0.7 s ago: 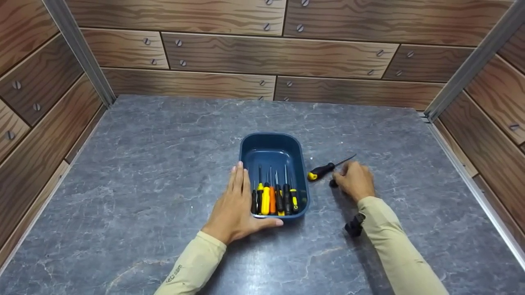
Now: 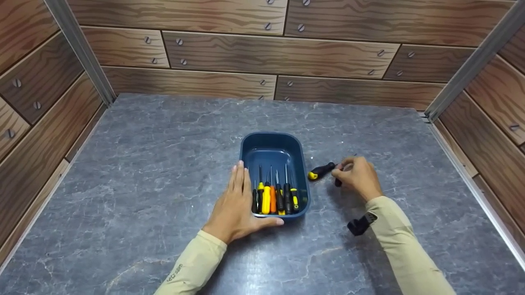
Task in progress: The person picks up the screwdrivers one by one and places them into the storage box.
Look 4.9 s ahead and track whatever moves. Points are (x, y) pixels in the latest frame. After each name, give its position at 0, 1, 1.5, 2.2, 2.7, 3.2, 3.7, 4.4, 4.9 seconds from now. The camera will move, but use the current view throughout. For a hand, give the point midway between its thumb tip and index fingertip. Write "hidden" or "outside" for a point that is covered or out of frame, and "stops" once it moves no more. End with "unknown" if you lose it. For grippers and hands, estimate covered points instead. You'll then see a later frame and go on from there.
small black screwdriver: (340, 179) (290, 182) (286, 194) stops
right hand: (341, 176) (293, 187) (290, 195) (289, 196) (292, 180) (324, 154) (333, 164) (334, 171) (336, 172)

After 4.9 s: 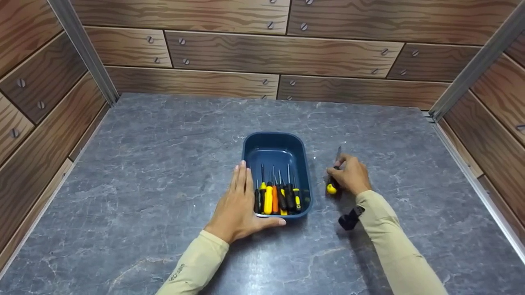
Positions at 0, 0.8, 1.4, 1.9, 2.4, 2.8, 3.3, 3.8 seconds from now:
large black screwdriver with yellow end cap: (336, 174) (312, 161) (293, 175) (292, 178) (294, 183) (294, 186) hidden hidden
right hand: (339, 172) (317, 157) (297, 171) (298, 178) (296, 181) (294, 184) (293, 185) (293, 188)

